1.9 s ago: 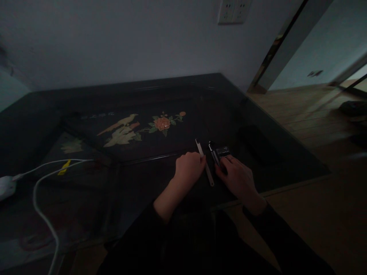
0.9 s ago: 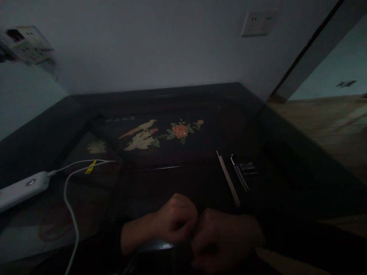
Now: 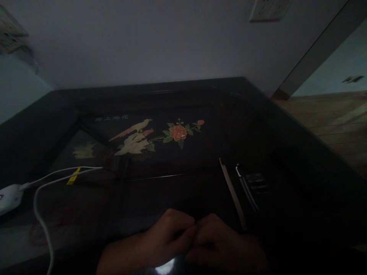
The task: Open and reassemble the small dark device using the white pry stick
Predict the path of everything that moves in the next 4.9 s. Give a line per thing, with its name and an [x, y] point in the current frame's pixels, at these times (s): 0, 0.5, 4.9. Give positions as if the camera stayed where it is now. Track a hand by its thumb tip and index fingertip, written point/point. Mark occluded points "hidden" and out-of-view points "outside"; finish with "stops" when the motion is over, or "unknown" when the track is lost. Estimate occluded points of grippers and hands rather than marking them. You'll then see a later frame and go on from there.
right hand: [186, 261]/[203, 265] [187, 246]/[204, 260] unknown

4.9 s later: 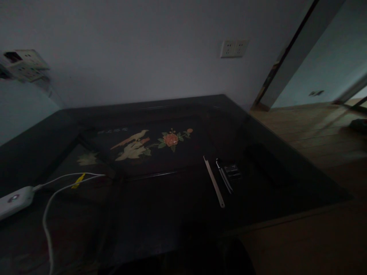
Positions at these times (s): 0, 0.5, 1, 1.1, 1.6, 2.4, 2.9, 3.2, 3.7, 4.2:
white pry stick: [214, 181] [214, 181] [214, 181] [214, 181] [214, 181] [214, 181] [214, 181] [214, 182] [207, 184] [193, 180]

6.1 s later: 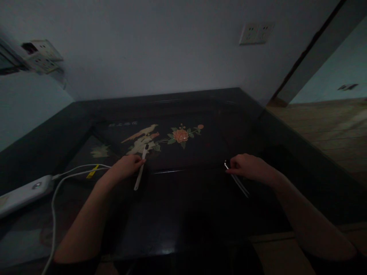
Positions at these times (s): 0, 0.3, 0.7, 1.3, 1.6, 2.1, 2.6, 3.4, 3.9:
white pry stick: [141, 170] [143, 169] [141, 169] [139, 171] [137, 178] [138, 178] [138, 178] [137, 179] [139, 170]
black and silver razor-like tool: [237, 179] [210, 176] [162, 170] [156, 167] [153, 166] stops
small dark case with metal strips: [249, 174] [249, 174] [249, 174] [249, 174] [249, 174] [249, 174] [202, 173] [165, 165] [166, 165]
left hand: [145, 161]/[141, 169] [146, 162]/[142, 169] [145, 162]/[140, 167] [149, 157]/[147, 159] [151, 158]/[149, 161] [154, 158]/[150, 163] [154, 158]/[149, 162] [154, 156]/[150, 159] [192, 182]/[188, 190]
right hand: [228, 170]/[235, 172] [203, 168]/[210, 170] [161, 164]/[163, 158] unknown

